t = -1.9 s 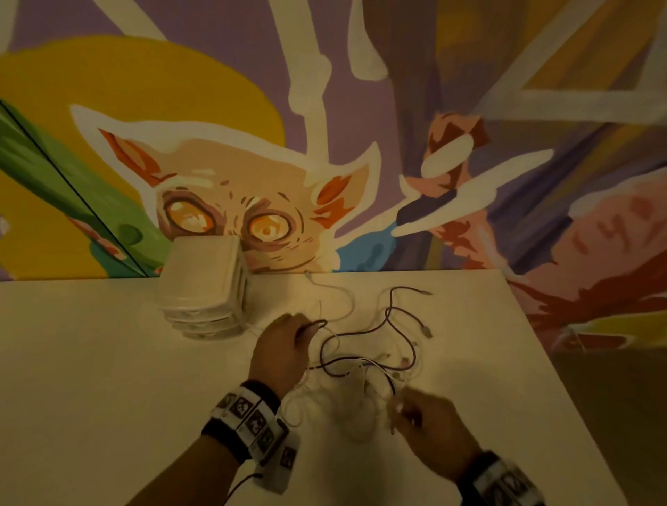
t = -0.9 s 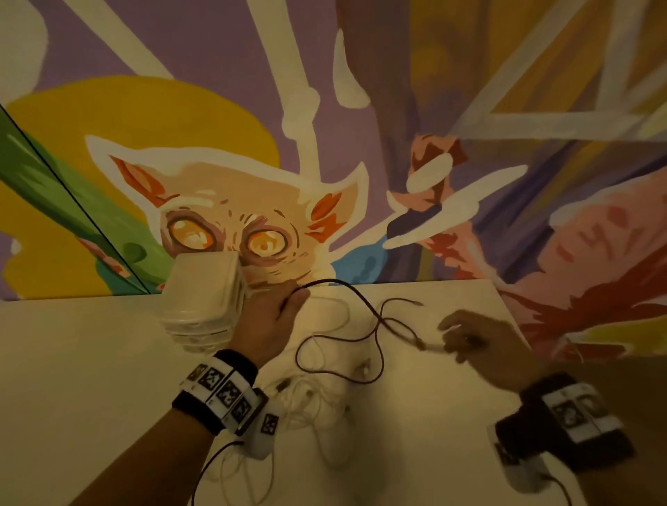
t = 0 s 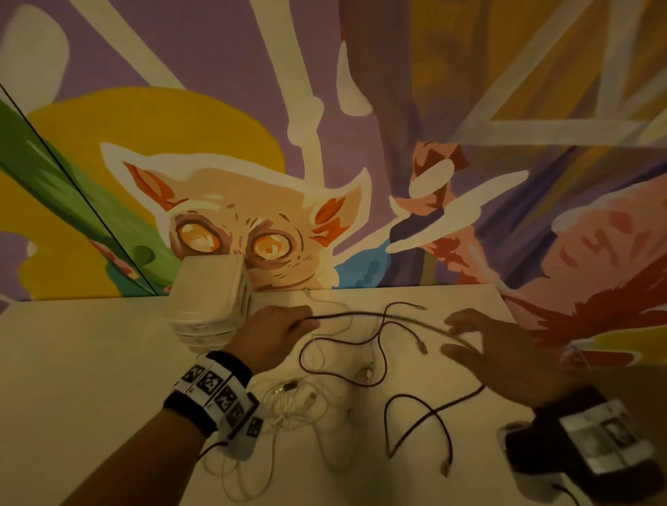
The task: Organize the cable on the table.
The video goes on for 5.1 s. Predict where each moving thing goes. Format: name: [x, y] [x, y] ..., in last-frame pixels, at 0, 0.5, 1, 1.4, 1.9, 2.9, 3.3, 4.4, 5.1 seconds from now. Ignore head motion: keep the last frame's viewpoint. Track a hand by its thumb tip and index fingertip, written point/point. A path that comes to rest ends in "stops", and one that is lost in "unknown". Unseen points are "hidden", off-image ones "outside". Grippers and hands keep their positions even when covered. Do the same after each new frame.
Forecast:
black cable: [448, 336] [360, 393] [338, 432] [370, 423] [373, 410] [334, 360] [348, 290] [344, 426] [350, 474]
purple cable: [333, 375] [333, 375] [334, 372] [350, 378] [359, 390] [334, 344] [348, 288] [364, 378] [361, 441]
left hand: [320, 324]/[304, 335] [332, 330]/[335, 323] [298, 350]/[307, 352] [309, 356]/[315, 357] [292, 303]/[308, 304] [214, 244]/[216, 263] [292, 274]/[299, 281] [266, 313]/[265, 333] [304, 377]/[311, 386]
right hand: [440, 347]/[444, 329] [345, 396]/[342, 408] [372, 358]/[368, 358] [377, 348]/[366, 348] [402, 441]/[390, 434] [412, 367]/[419, 381] [395, 323]/[397, 320] [531, 346]/[518, 339] [439, 500]/[444, 485]

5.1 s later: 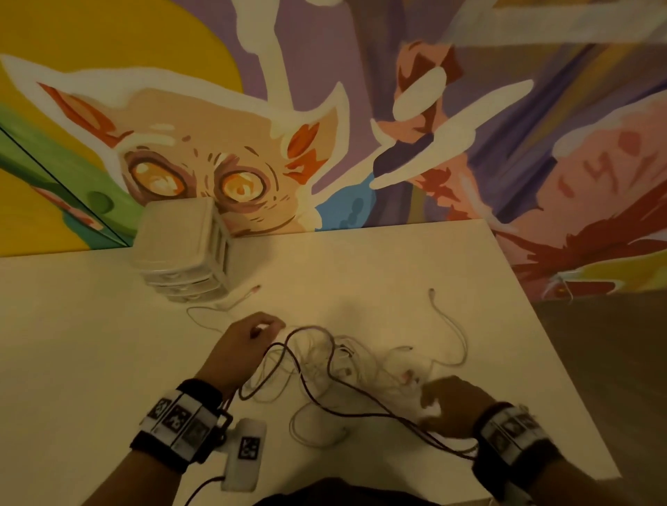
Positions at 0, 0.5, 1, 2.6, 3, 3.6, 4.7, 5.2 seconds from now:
black cable: [328, 410] [331, 418] [332, 412] [260, 275] [282, 286] [319, 301] [240, 232] [309, 376]
purple cable: [339, 380] [337, 389] [338, 382] [265, 264] [295, 269] [323, 301] [246, 241] [325, 381]
bunch of white cables: [339, 370] [339, 370] [337, 381] [276, 379] [290, 360] [306, 377] [326, 377] [333, 379]
left hand: [279, 322]/[287, 330] [269, 325]/[281, 342] [265, 314]/[276, 314] [176, 120]/[166, 116] [287, 302]/[286, 264] [331, 315]/[324, 292] [81, 165]/[101, 180] [232, 359]/[221, 366]
right hand: [417, 425]/[423, 412] [407, 395]/[395, 387] [387, 342]/[389, 344] [278, 324]/[284, 320] [311, 295]/[307, 304] [324, 307]/[312, 291] [382, 284]/[378, 293] [479, 393]/[480, 403]

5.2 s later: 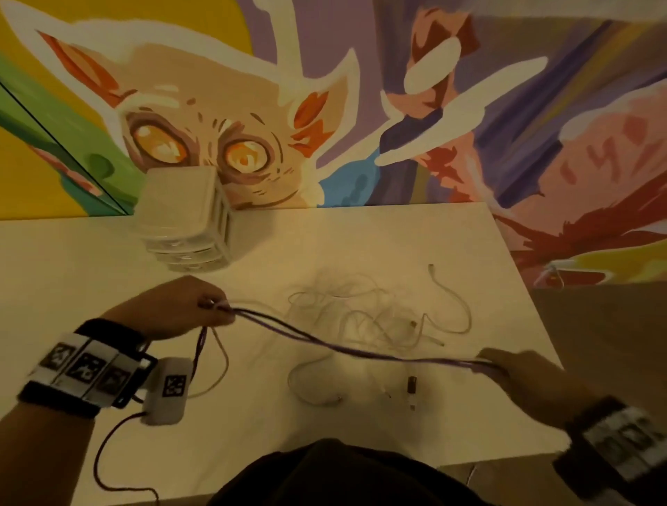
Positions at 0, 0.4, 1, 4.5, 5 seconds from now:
black cable: [313, 340] [337, 391] [312, 355] [276, 206] [284, 255]
purple cable: [328, 345] [347, 399] [308, 340] [302, 222] [295, 264]
left hand: [238, 321]/[227, 326] [270, 290]/[274, 296] [257, 267]/[260, 256] unknown
right hand: [475, 361]/[475, 372] [430, 403]/[418, 378] [339, 409]/[323, 402] [416, 291]/[419, 301] [510, 290]/[511, 299]

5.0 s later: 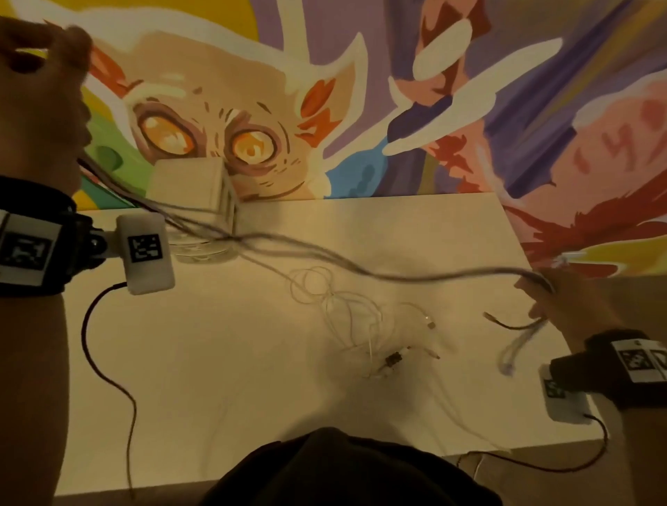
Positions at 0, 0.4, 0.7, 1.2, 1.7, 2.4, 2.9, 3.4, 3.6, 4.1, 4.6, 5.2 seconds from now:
black cable: [292, 245] [303, 254] [329, 298] [356, 303] [381, 312] [375, 322] [364, 310] [360, 289] [353, 266] [344, 261] [352, 353] [345, 354]
purple cable: [302, 254] [308, 272] [319, 313] [346, 308] [371, 306] [370, 319] [354, 304] [353, 291] [350, 281] [349, 275] [369, 384] [362, 382]
bunch of white cables: [349, 313] [350, 315] [360, 330] [362, 329] [368, 313] [367, 320] [365, 295] [363, 290] [358, 276] [361, 280] [383, 291] [348, 275]
right hand: [521, 279]/[521, 287] [506, 384]/[516, 380] [464, 355]/[451, 348] [421, 330]/[415, 327] [377, 251]/[378, 233] [361, 261]/[381, 217] [358, 346]/[376, 329] [377, 338]/[379, 339] [388, 334]/[387, 338] [412, 315]/[409, 326] [437, 232]/[437, 232] [379, 220]/[369, 213]

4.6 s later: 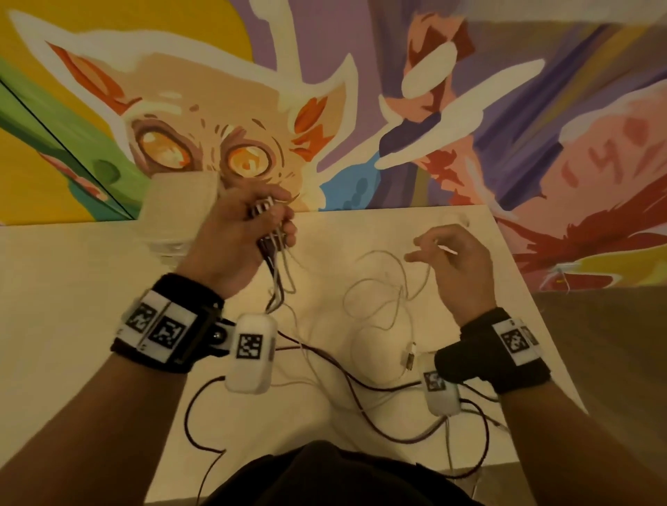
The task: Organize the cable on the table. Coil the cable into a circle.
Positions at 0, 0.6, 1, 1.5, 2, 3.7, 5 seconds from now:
black cable: [339, 365] [333, 366] [334, 367] [337, 366] [337, 369] [123, 201] [279, 23]
purple cable: [354, 396] [349, 394] [349, 395] [351, 395] [353, 399] [200, 218] [278, 19]
bunch of white cables: [370, 303] [336, 287] [329, 290] [327, 283] [327, 282] outside [295, 5]
left hand: [282, 210]/[289, 202] [297, 225]/[306, 214] [296, 226]/[309, 214] [307, 233]/[319, 218] [305, 235]/[313, 217] outside outside
right hand: [424, 245]/[423, 245] [365, 233]/[355, 227] [351, 269]/[337, 254] [336, 277]/[342, 276] [355, 268]/[332, 259] [510, 214]/[524, 189] [289, 20]/[299, 75]

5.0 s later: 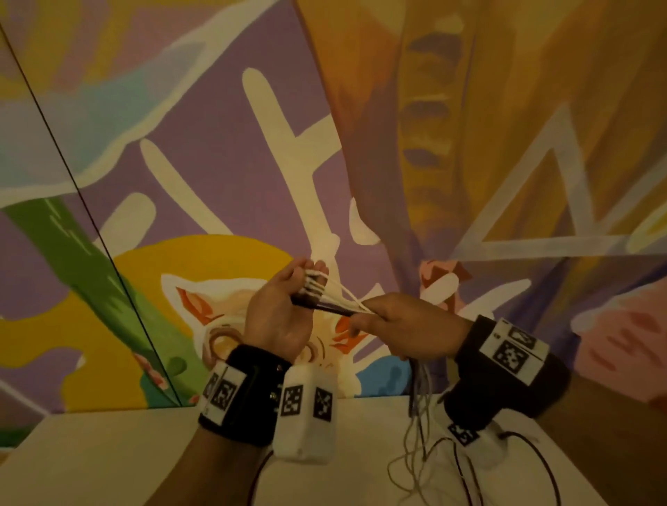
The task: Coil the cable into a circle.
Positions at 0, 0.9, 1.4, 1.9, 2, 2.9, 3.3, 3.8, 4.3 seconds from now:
black cable: [339, 310] [366, 391] [350, 353] [337, 360] [330, 364] [346, 426] [343, 410] [347, 434] [314, 422]
purple cable: [339, 308] [366, 391] [350, 355] [337, 360] [330, 364] [346, 426] [343, 410] [347, 434] [314, 422]
bunch of white cables: [349, 300] [375, 385] [351, 359] [338, 368] [333, 372] [366, 473] [368, 463] [366, 477] [334, 449]
left hand: [303, 268]/[309, 261] [366, 409]/[368, 418] [353, 394]/[362, 412] [352, 388]/[356, 363] [353, 382]/[350, 360] [366, 423]/[376, 429] [360, 406]/[375, 419] [376, 428]/[388, 413] [344, 385]/[346, 390]
right hand: [346, 312]/[350, 334] [367, 397]/[374, 408] [361, 391]/[360, 398] [342, 435]/[348, 411] [332, 436]/[349, 414] [350, 396]/[339, 384] [340, 381]/[308, 344] [331, 411]/[301, 397] [335, 479]/[338, 445]

